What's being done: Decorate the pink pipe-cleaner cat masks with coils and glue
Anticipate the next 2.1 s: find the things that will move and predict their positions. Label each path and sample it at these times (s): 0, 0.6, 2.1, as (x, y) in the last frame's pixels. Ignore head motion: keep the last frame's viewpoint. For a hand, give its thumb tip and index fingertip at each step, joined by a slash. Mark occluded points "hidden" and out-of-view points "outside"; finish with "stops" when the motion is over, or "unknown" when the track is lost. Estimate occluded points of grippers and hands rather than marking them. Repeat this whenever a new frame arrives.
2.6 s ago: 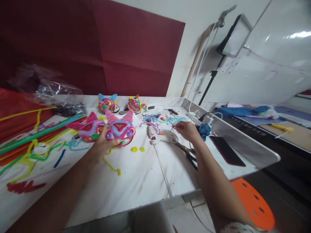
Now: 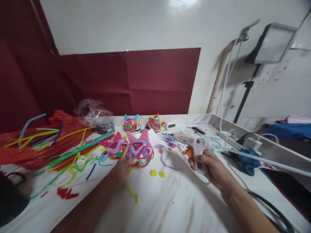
pink pipe-cleaner cat mask with purple eyes: (141, 151) (141, 152) (146, 156)
white hot glue gun: (197, 148) (184, 154) (185, 157)
right hand: (193, 158)/(204, 159) (183, 167)/(187, 176) (183, 168)/(177, 167)

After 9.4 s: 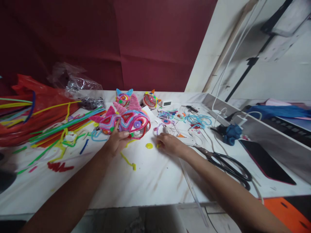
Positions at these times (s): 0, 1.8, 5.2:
pink pipe-cleaner cat mask with purple eyes: (134, 123) (138, 130) (136, 126)
yellow pipe-cleaner coil: (158, 146) (155, 115) (148, 115)
left hand: (130, 131)/(128, 114) (130, 139)/(133, 121) (133, 131)/(126, 116)
right hand: (161, 146)/(158, 148) (154, 116)/(155, 114) (160, 114)/(158, 124)

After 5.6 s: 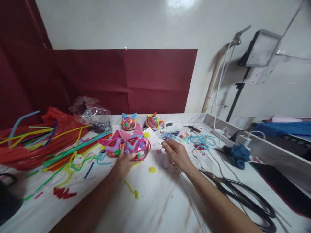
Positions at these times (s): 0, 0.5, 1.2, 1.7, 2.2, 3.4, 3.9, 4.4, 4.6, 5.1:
pink pipe-cleaner cat mask with purple eyes: (137, 147) (138, 147) (143, 150) (148, 154) (148, 155) (144, 150) (148, 149) (167, 134) (176, 127) (183, 125)
yellow pipe-cleaner coil: (147, 135) (148, 135) (154, 138) (160, 144) (160, 144) (154, 138) (162, 138) (184, 126) (195, 120) (203, 120)
left hand: (136, 152)/(125, 140) (138, 153)/(127, 140) (143, 157)/(136, 143) (148, 162)/(139, 145) (149, 163)/(140, 147) (143, 159)/(137, 142) (150, 161)/(143, 141) (152, 147)/(146, 126) (153, 145)/(151, 146) (155, 150)/(156, 150)
right hand: (162, 143)/(161, 148) (159, 149)/(157, 150) (160, 144)/(157, 143) (160, 144)/(158, 147) (160, 145)/(159, 149) (154, 150)/(155, 142) (150, 168)/(153, 147) unknown

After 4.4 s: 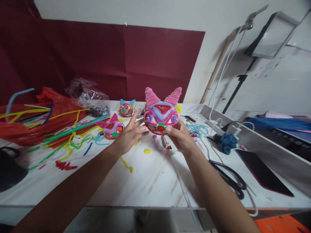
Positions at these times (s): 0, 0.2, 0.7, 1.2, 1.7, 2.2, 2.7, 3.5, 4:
pink pipe-cleaner cat mask with purple eyes: (162, 117) (171, 111) (178, 110) (175, 112) (174, 112) (173, 113) (172, 113) stops
yellow pipe-cleaner coil: (178, 110) (189, 104) (197, 105) (192, 106) (190, 107) (190, 107) (188, 107) stops
left hand: (147, 128)/(143, 110) (148, 128)/(146, 129) (150, 134)/(151, 134) (134, 139)/(134, 144) (130, 140)/(129, 143) (135, 140)/(134, 142) (134, 139)/(134, 142) (138, 133)/(137, 136) (144, 126)/(138, 135)

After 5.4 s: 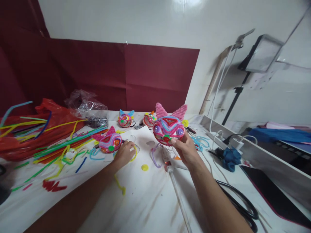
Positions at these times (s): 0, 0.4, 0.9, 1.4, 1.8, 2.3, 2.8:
pink pipe-cleaner cat mask with purple eyes: (169, 129) (170, 130) (173, 128) (179, 125) (168, 129) (151, 139) (144, 141)
yellow pipe-cleaner coil: (185, 123) (186, 124) (189, 123) (198, 121) (185, 123) (167, 131) (157, 131)
left hand: (134, 151)/(134, 149) (136, 151)/(139, 153) (155, 151)/(155, 152) (171, 155)/(167, 146) (166, 144)/(162, 132) (150, 147)/(147, 133) (143, 151)/(140, 135)
right hand: (168, 139)/(172, 129) (171, 140)/(174, 130) (174, 138)/(177, 128) (181, 135)/(185, 125) (170, 139)/(172, 128) (153, 152)/(155, 136) (180, 170)/(170, 154)

